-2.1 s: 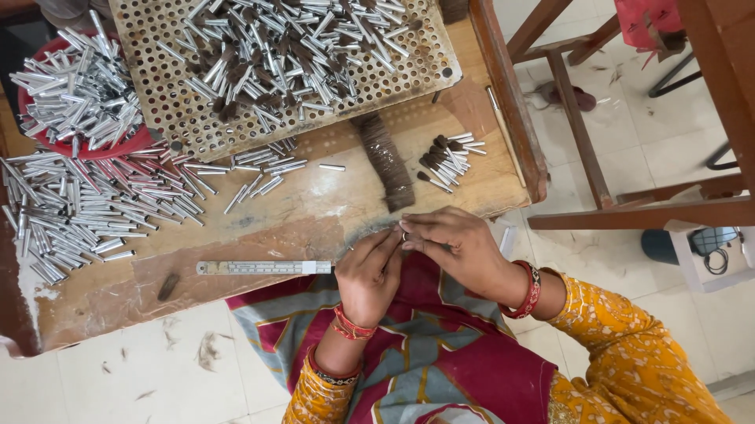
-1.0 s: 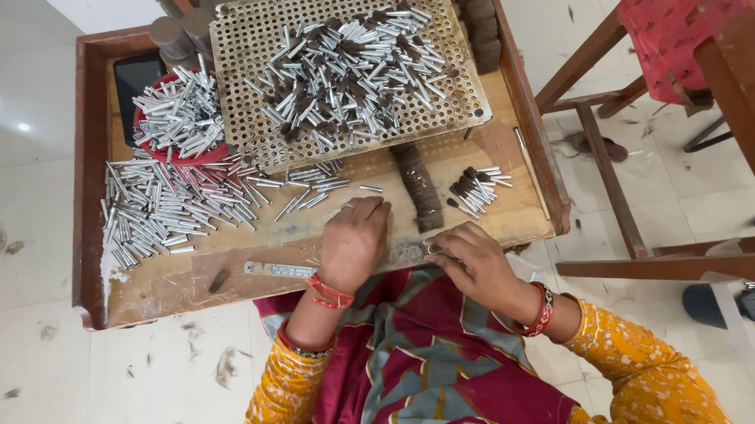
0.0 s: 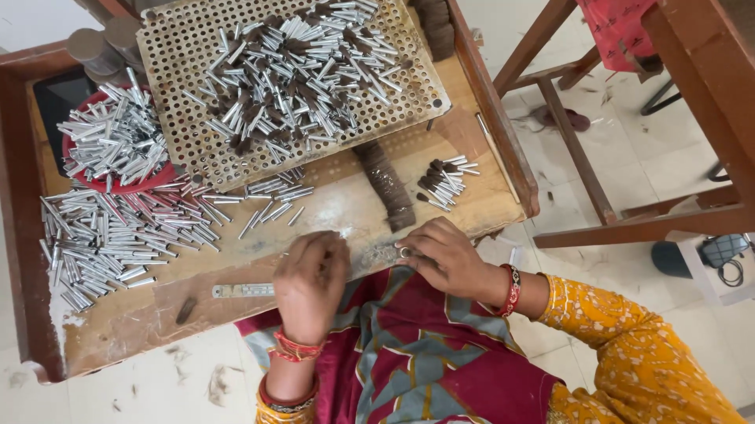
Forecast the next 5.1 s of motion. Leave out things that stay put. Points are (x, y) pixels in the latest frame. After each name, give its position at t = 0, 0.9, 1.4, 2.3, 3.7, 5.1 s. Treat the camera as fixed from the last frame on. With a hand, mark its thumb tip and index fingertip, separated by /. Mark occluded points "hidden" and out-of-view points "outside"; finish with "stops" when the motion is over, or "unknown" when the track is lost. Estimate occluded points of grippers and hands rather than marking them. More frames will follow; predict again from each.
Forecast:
silver metal ferrule: (296, 217) (296, 217) (296, 217) (296, 217) (296, 217) (385, 274)
tuft of brown bristles: hidden (392, 256) (390, 256) (403, 265) (396, 292) (402, 275)
left hand: (335, 245)/(332, 236) (407, 258)/(389, 242) (397, 257)/(388, 247) (399, 279)/(404, 268) (398, 299)/(401, 295) (386, 283)/(382, 254)
right hand: (406, 262)/(402, 245) (417, 260)/(402, 240) (410, 264)/(395, 237) (419, 265)/(410, 261) (420, 302)/(407, 293) (423, 283)/(417, 273)

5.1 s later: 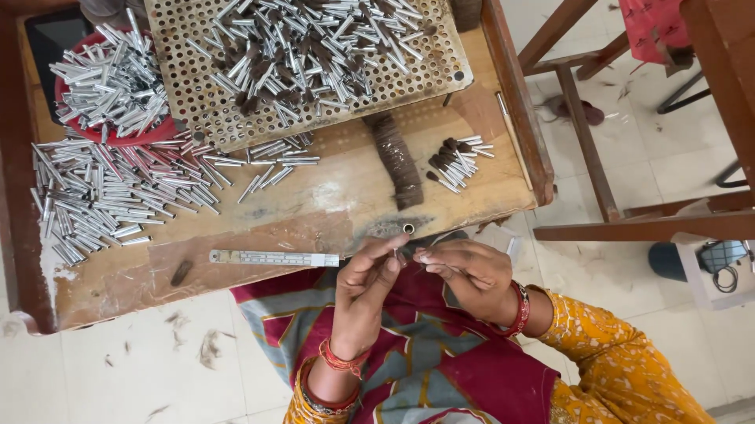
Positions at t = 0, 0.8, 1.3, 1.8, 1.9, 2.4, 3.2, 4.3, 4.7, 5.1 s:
silver metal ferrule: (396, 252) (415, 271) (402, 270) (402, 269) (402, 271) (398, 267) (402, 265) (367, 243) (356, 236) (361, 234)
thin wooden stick with metal tip: (516, 141) (516, 141) (516, 141) (516, 141) (516, 141) (516, 141) (516, 141) (506, 129) (505, 139) (453, 248)
tuft of brown bristles: (412, 254) (419, 272) (407, 269) (408, 269) (408, 270) (413, 269) (413, 266) hidden hidden hidden
left hand: (395, 261)/(392, 231) (402, 265)/(399, 262) (393, 262)/(390, 260) (390, 266)/(386, 262) (390, 267)/(386, 263) (393, 269)/(384, 260) (393, 269)/(386, 263) (367, 247)/(365, 238) (356, 241)/(353, 232) (361, 239)/(358, 231)
right hand: (433, 264)/(428, 254) (433, 276)/(428, 266) (419, 273)/(413, 261) (419, 276)/(407, 258) (422, 280)/(406, 263) (424, 287)/(414, 255) (416, 292)/(415, 253) (499, 147)/(501, 124) (497, 147)/(497, 112) (437, 257)/(409, 242)

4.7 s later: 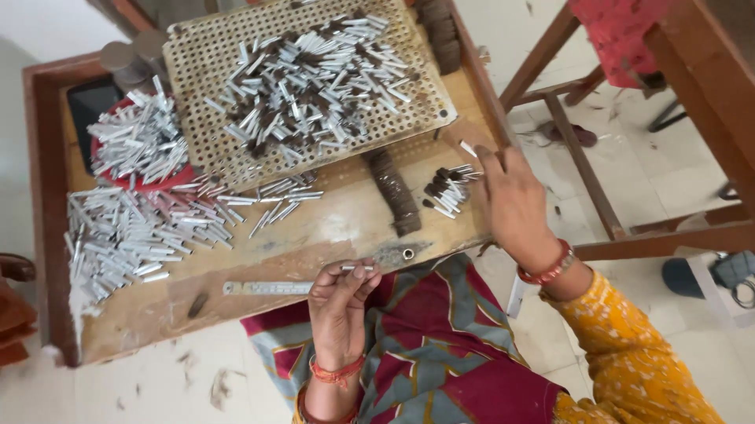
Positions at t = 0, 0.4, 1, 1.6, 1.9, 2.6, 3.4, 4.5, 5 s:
silver metal ferrule: (355, 267) (360, 265) (362, 259) (399, 273) (398, 272) (404, 274) (362, 287) (348, 283) (449, 184)
thin wooden stick with metal tip: (488, 171) (445, 275) (461, 256) (484, 181) stops
tuft of brown bristles: hidden hidden (351, 254) hidden hidden hidden (351, 287) (336, 282) (438, 178)
left hand: (355, 272)/(352, 263) (360, 270)/(356, 263) (370, 271)/(359, 262) (400, 283)/(395, 274) (405, 285)/(400, 278) (411, 290)/(404, 277) (348, 308)/(340, 304) (316, 297)/(309, 281) (372, 247)/(368, 237)
right hand: (482, 178)/(478, 148) (432, 284)/(404, 270) (450, 272)/(421, 252) (412, 274)/(407, 260) (406, 273)/(407, 268) (408, 274)/(414, 269) (375, 296)/(363, 284) (367, 293)/(347, 284) (457, 197)/(452, 183)

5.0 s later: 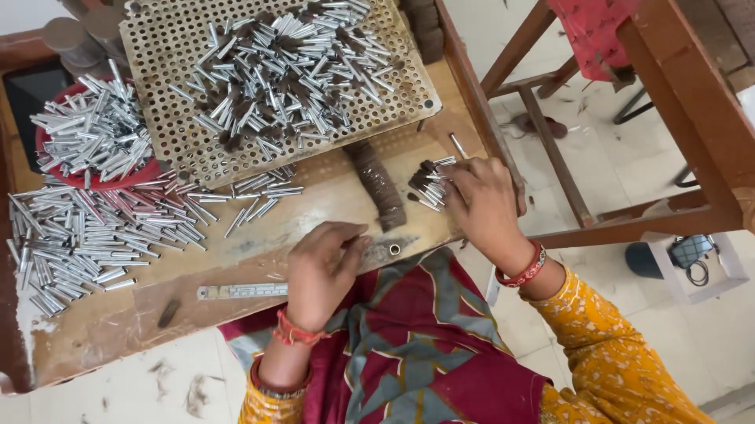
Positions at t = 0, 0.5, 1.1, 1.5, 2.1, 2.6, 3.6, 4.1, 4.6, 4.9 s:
tuft of brown bristles: hidden (392, 211) (394, 211) (389, 206) (326, 259) (382, 288) (400, 253) (399, 249) (392, 256) (388, 265)
left hand: (363, 240)/(359, 229) (391, 216)/(398, 206) (395, 222)/(392, 209) (392, 211)/(388, 199) (344, 251)/(333, 252) (400, 286)/(399, 280) (392, 263)/(384, 242) (396, 258)/(393, 242) (392, 264)/(384, 239) (396, 270)/(373, 233)
right hand: (449, 187)/(444, 172) (431, 233)/(408, 222) (415, 239)/(413, 230) (414, 253)/(416, 246) (430, 267)/(411, 244) (428, 292)/(414, 273) (421, 251)/(416, 246) (413, 252)/(407, 243) (411, 268)/(399, 236) (413, 275)/(399, 245)

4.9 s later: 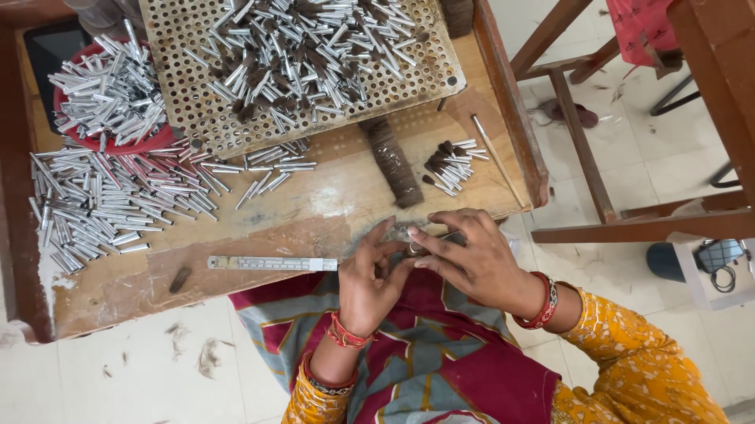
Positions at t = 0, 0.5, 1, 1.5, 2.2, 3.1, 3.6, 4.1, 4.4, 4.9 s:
tuft of brown bristles: (400, 253) (403, 252) hidden hidden (407, 243) (405, 241) (415, 232) (419, 230) (409, 252) (404, 259)
left hand: (408, 259)/(386, 220) (414, 260)/(396, 208) (292, 187)/(290, 187) (310, 202)/(305, 199) (415, 250)/(403, 237) (413, 242)/(404, 233) (413, 246)/(409, 236) (414, 249)/(404, 235) (403, 257)/(420, 259) (409, 271)/(415, 270)
right hand: (424, 264)/(412, 233) (424, 254)/(418, 234) (427, 242)/(423, 226) (425, 247)/(421, 230) (430, 246)/(422, 229) (427, 249)/(414, 227) (420, 242)/(414, 230) (429, 227)/(427, 224) (430, 255)/(421, 249) (426, 269)/(417, 262)

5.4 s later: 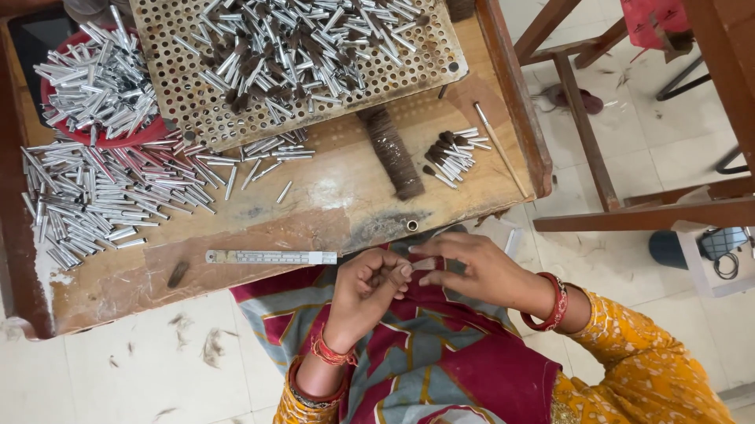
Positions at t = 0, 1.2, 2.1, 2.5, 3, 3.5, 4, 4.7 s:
silver metal ferrule: (284, 192) hidden (407, 271) (396, 262) (389, 268) (390, 271) (392, 269) (399, 259)
left hand: (405, 268)/(405, 267) (325, 217)/(317, 208) (396, 265)/(396, 263) (391, 260)/(388, 257) (388, 267)/(385, 262) (396, 273)/(389, 264) (390, 270)/(384, 263) (399, 268)/(393, 260)
right hand: (429, 283)/(414, 252) (427, 266)/(419, 259) (424, 277)/(419, 265) (423, 269)/(410, 253) (414, 284)/(399, 258) (427, 282)/(408, 264) (416, 293)/(414, 256) (416, 268)/(412, 256)

